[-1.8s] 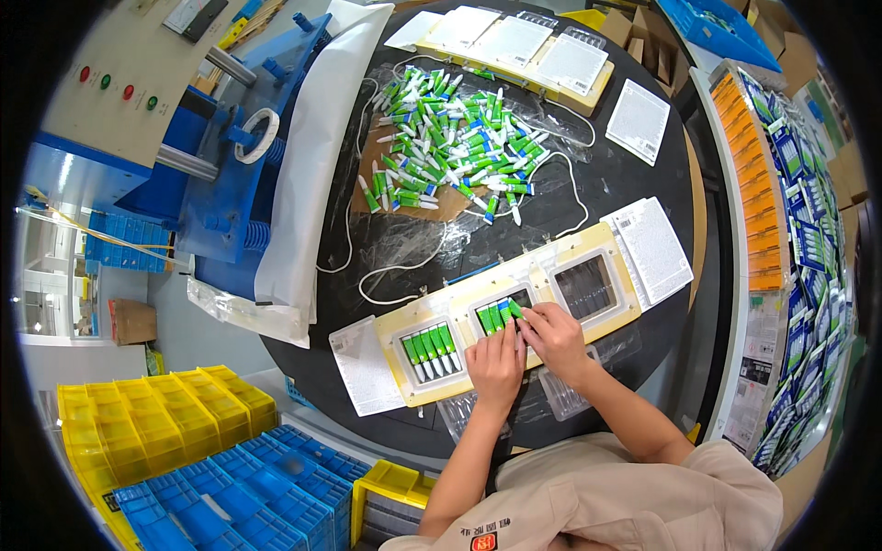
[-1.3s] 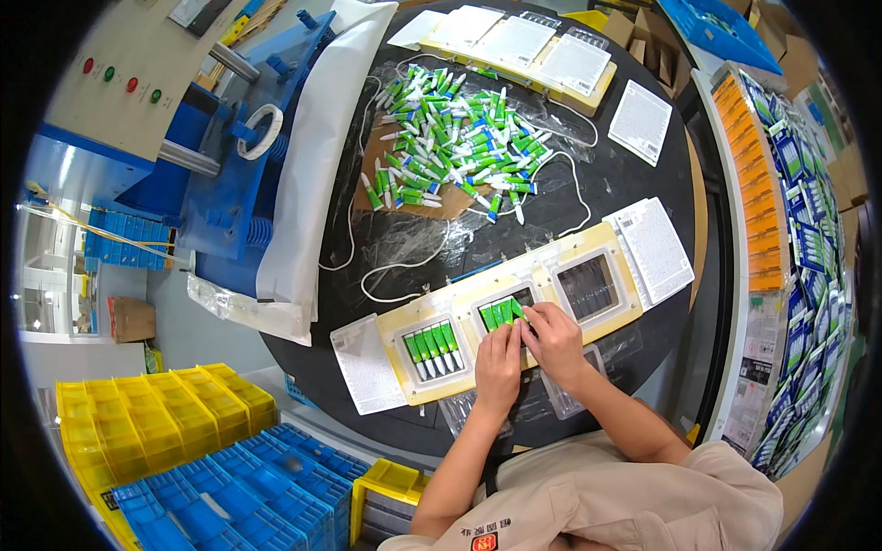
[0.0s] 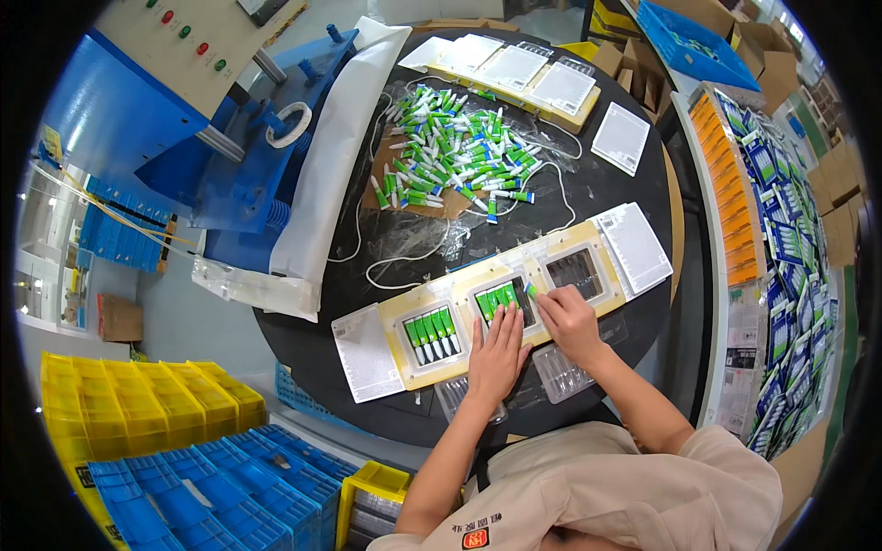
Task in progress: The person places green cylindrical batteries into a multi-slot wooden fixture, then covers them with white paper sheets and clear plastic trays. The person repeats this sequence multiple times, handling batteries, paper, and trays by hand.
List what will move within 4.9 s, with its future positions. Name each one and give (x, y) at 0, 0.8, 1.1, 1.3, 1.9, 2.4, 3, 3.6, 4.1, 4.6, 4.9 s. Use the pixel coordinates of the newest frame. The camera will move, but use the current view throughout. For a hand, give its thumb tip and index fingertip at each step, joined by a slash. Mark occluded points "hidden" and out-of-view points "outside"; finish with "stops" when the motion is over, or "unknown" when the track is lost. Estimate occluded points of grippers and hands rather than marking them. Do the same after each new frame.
green and white tube: hidden hidden hidden (485, 217) (548, 284) stops
green and white tube: hidden hidden (500, 203) (565, 229) (560, 280) stops
green and white tube: hidden hidden hidden hidden hidden hidden (586, 244) (577, 273) (576, 266) (581, 275) (581, 275)
green and white tube: hidden hidden hidden hidden hidden hidden hidden hidden (487, 190) (482, 194) (547, 199)
left hand: (529, 345)/(519, 312) (516, 321)/(502, 292) (490, 212)/(478, 209) (499, 224)/(491, 216) (566, 315)/(557, 297) (514, 243)/(508, 226) (459, 219)/(464, 213) (574, 302)/(574, 283) (574, 315)/(570, 288) (565, 317)/(558, 291) (588, 320)/(585, 286)
right hand: (543, 308)/(539, 296) (532, 269)/(534, 252) (508, 207)/(512, 198) (564, 237)/(562, 227) (569, 304)/(567, 286) (546, 224)/(546, 216) (583, 250)/(582, 237) (584, 294)/(582, 277) (580, 280)/(577, 269) (497, 204)/(497, 197) (559, 215)/(558, 204)

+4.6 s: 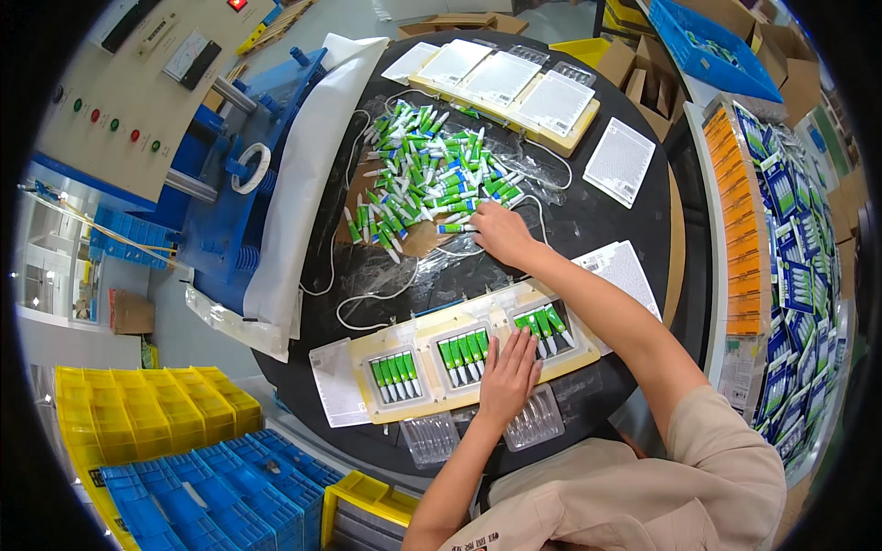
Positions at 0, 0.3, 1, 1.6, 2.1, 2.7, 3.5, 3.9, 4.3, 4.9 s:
green and white tube: (458, 227) (520, 243) (572, 319) (565, 324) (565, 324) (565, 324) (565, 324) (565, 324) hidden hidden
white printed card: (623, 275) (623, 275) (623, 275) (623, 275) (623, 290) (476, 368) (472, 358) stops
white printed card: (339, 383) (339, 383) (339, 383) (339, 383) (343, 386) (363, 388) (393, 373) (392, 375) (397, 386) (395, 387)
white printed card: hidden hidden hidden hidden hidden (622, 315) (622, 315) (620, 306) (552, 354) (543, 354)
left hand: (538, 362)/(532, 337) (562, 368)/(560, 334) (560, 366)/(557, 330) (502, 376)/(491, 345) (374, 432)/(343, 396) (385, 420)/(374, 395) (438, 412)/(417, 384) (418, 403)/(414, 373) (426, 418)/(421, 392) (433, 366)/(406, 333)
right hand: (476, 235)/(477, 227) (538, 255)/(537, 244) (578, 348)/(574, 328) (606, 332)/(597, 301) (644, 327)/(638, 311) (496, 397)/(480, 380) (579, 347)/(564, 312) (629, 335)/(614, 311) (559, 377)/(551, 354) (542, 367)/(539, 330)

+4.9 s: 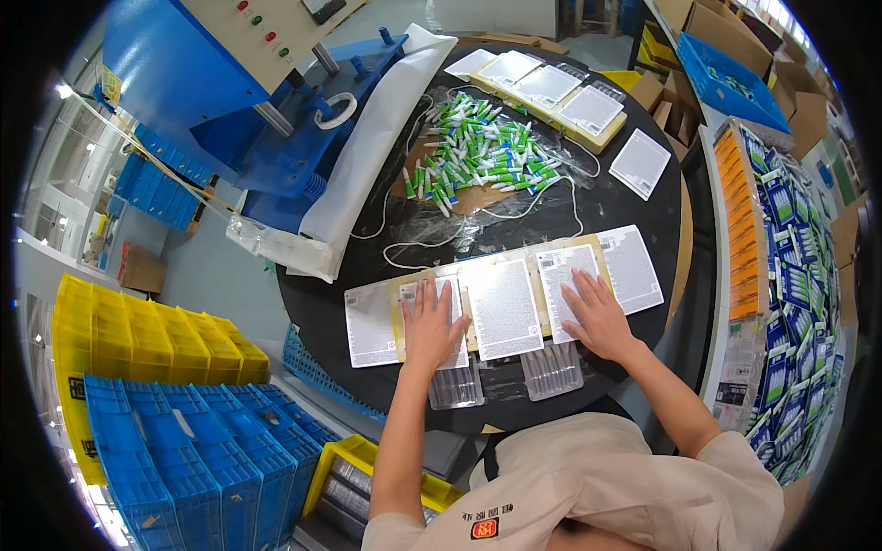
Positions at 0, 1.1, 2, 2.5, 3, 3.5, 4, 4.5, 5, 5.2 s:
round black turntable: (482, 223) (482, 223) (482, 223) (493, 228) (483, 232) (494, 237) stops
white printed card: (433, 320) (507, 66) stops
white printed card: (573, 291) (587, 105) stops
white-backed blister pack: (590, 110) (590, 110) (590, 110) (549, 298) (497, 296) (569, 280) hidden hidden hidden hidden
white-backed blister pack: (546, 85) (546, 85) (546, 85) (546, 85) (525, 275) (574, 275) hidden hidden hidden hidden
white-backed blister pack: (509, 69) (509, 69) (509, 69) (509, 69) (509, 69) (585, 268) hidden hidden hidden hidden
clear plastic tray: hidden hidden hidden (547, 368) (547, 368) (547, 368) (547, 368) (530, 364) stops
left hand: (463, 318)/(444, 282) (406, 359)/(391, 336) (419, 451)/(435, 441) (425, 418)/(439, 404) (328, 364)/(343, 359) (457, 414)/(446, 399) (461, 409)/(460, 407) (464, 405)/(464, 402) stops
right hand: (565, 326)/(565, 290) (622, 254)/(626, 232) (625, 370)/(618, 377) (587, 321)/(569, 302) (542, 336)/(526, 314) (598, 322)/(589, 298) (743, 326)/(736, 311) (546, 388)/(547, 380) stops

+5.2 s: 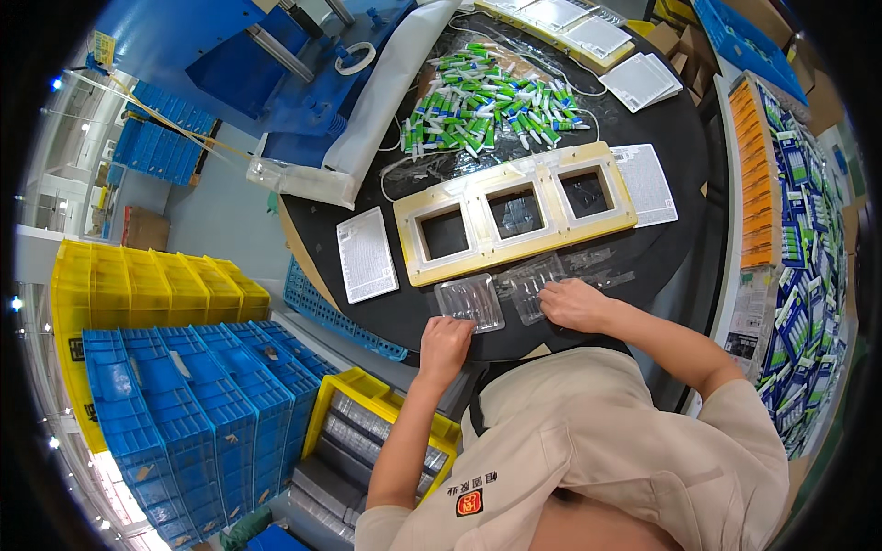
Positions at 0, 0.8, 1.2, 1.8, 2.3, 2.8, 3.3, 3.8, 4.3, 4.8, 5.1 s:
clear plastic tray: (469, 303) (442, 234) stops
clear plastic tray: (535, 288) (513, 210) stops
clear plastic tray: hidden (471, 307) (463, 309) (465, 307) (633, 228) (580, 204) (578, 198) (584, 206) (595, 199) stops
green and white tube: hidden hidden hidden hidden hidden hidden hidden hidden (436, 102) (415, 183) (415, 207)
left hand: (469, 334)/(471, 328) (448, 271)/(443, 253) (502, 314)/(487, 287) (493, 349)/(482, 340) (528, 233)/(513, 196) (536, 244)/(517, 211) (549, 236)/(535, 207) (461, 192)/(449, 182) (433, 149)/(438, 139) (434, 265)/(432, 245) (438, 268)/(435, 250)
right hand: (553, 313)/(556, 308) (534, 249)/(531, 227) (514, 344)/(494, 290) (510, 355)/(483, 335) (626, 224)/(637, 205) (611, 199)/(620, 198) (582, 214)/(587, 177) (582, 229)/(571, 212) (450, 131)/(455, 124) (452, 226)/(454, 218) (446, 246)/(447, 237)

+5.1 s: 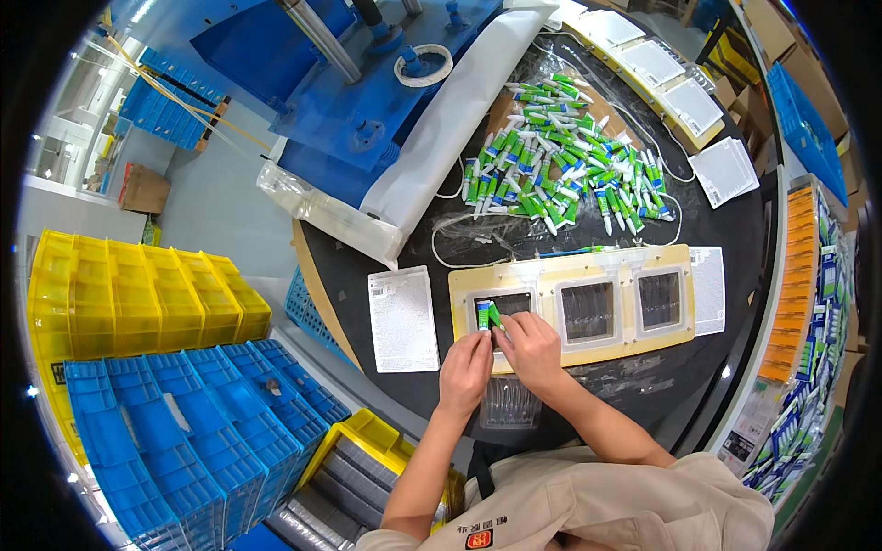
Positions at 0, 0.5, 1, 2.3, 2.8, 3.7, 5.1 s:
green and white tube: hidden hidden (536, 211) (514, 320) stops
green and white tube: hidden hidden (513, 236) (513, 236) (530, 253) hidden (523, 311)
left hand: (485, 347)/(488, 332) (482, 357)/(490, 340) (503, 217)/(499, 209) (501, 334)/(491, 320) (495, 329)/(485, 315) (491, 328)/(484, 313) (514, 349)/(500, 314)
right hand: (499, 327)/(503, 319) (512, 301)/(511, 293) (557, 226)/(561, 216) (527, 290)/(525, 275) (537, 284)/(532, 273) (522, 339)/(510, 319) (527, 334)/(524, 315)

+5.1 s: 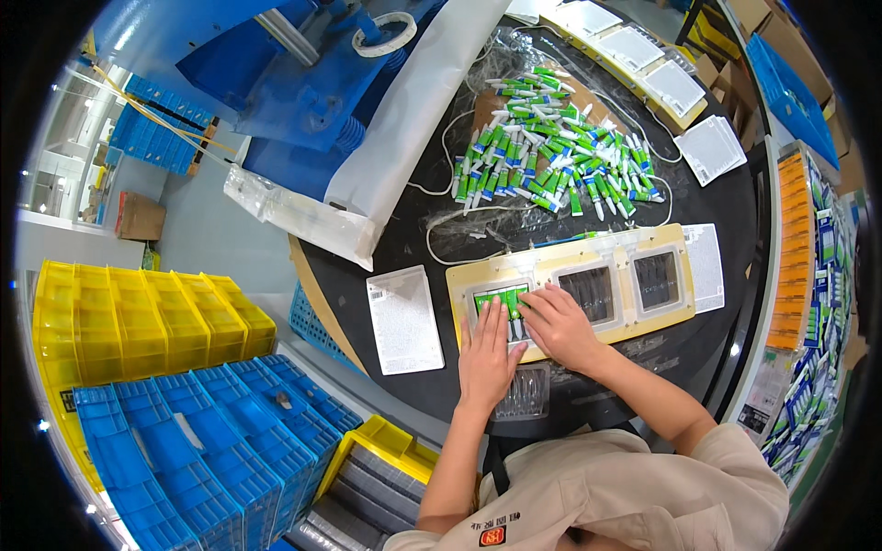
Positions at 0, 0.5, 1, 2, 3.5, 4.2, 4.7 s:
green and white tube: hidden hidden (502, 174) (569, 289) (576, 296) stops
green and white tube: hidden (547, 194) (607, 230) (583, 284) (591, 294) stops
green and white tube: hidden hidden hidden hidden (553, 188) (579, 287) (581, 288)
green and white tube: hidden hidden hidden hidden (560, 172) (589, 284) (592, 293)
left hand: (518, 342)/(501, 308) (522, 328)/(513, 289) (515, 213)/(515, 200) (571, 338)/(569, 313) (554, 214)/(557, 207) (578, 309)/(583, 300) (589, 316)/(584, 306)
right hand: (529, 326)/(524, 307) (542, 199)/(550, 194) (599, 236)/(601, 228) (580, 320)/(574, 296) (569, 195)/(573, 190) (600, 312)/(595, 295) (605, 257)/(601, 245)

